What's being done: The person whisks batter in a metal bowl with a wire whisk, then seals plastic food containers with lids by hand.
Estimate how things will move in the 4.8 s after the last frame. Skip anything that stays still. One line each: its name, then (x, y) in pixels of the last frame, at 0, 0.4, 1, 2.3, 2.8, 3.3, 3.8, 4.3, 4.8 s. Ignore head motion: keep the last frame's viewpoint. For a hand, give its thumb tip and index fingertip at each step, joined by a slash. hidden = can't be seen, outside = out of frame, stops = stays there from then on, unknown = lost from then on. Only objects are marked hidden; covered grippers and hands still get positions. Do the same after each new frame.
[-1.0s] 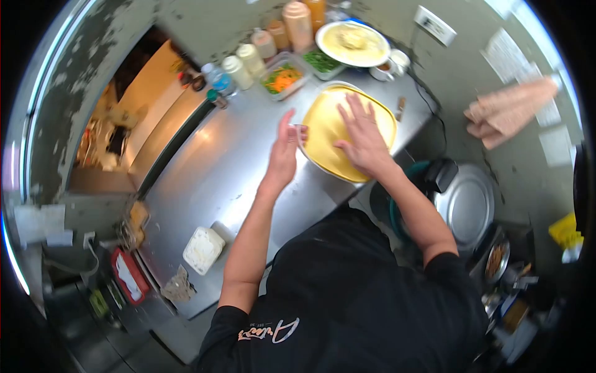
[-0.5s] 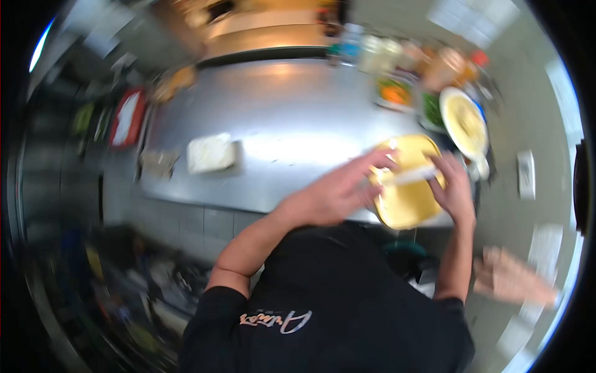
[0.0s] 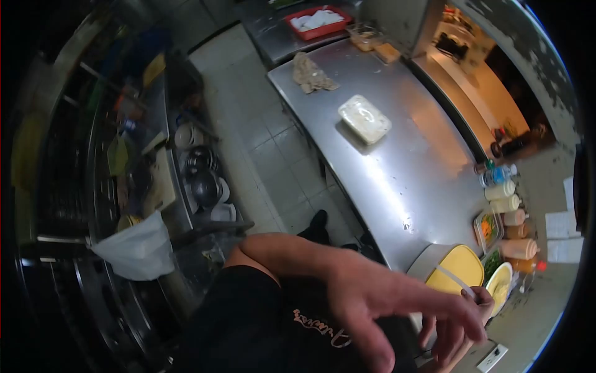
white tub with yellow lid and handle: (450, 270) (412, 263) (236, 101) (214, 37) (242, 50) (265, 56) hidden hidden hidden
left hand: outside/(477, 338) (286, 225)/(315, 206) (128, 136)/(130, 119) (209, 59)/(211, 63) (235, 60)/(235, 63) (260, 57)/(262, 60) (200, 69)/(200, 72) (220, 51)/(222, 53) (243, 70)/(248, 73)
right hand: (465, 293)/(467, 293) (448, 263)/(451, 262) (249, 49)/(251, 58) (209, 38)/(214, 40) (234, 46)/(238, 47) (230, 46)/(232, 44) (244, 71)/(246, 73) (211, 98)/(211, 101) (217, 118)/(220, 121)

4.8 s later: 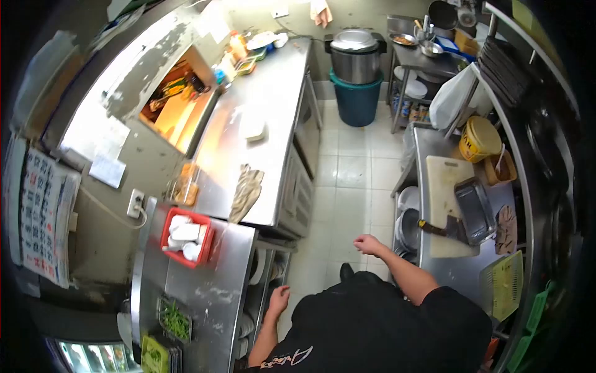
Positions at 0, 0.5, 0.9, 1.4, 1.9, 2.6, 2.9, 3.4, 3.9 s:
peach hand towel: (320, 12) (320, 12) (320, 12) (320, 12) (318, 3) (322, 3) (320, 2) outside outside
left hand: (288, 291)/(287, 285) (309, 169)/(313, 168) (356, 69)/(360, 69) (343, 39)/(342, 42) (326, 7)/(316, 4) outside (326, 13)/(324, 10) (251, 92)/(245, 89) (272, 54)/(267, 55)
right hand: (353, 244)/(354, 244) (345, 168)/(344, 168) (387, 109)/(388, 111) (370, 54)/(370, 56) (344, 27)/(344, 29) outside outside (348, 24)/(350, 21) (393, 29)/(397, 27)

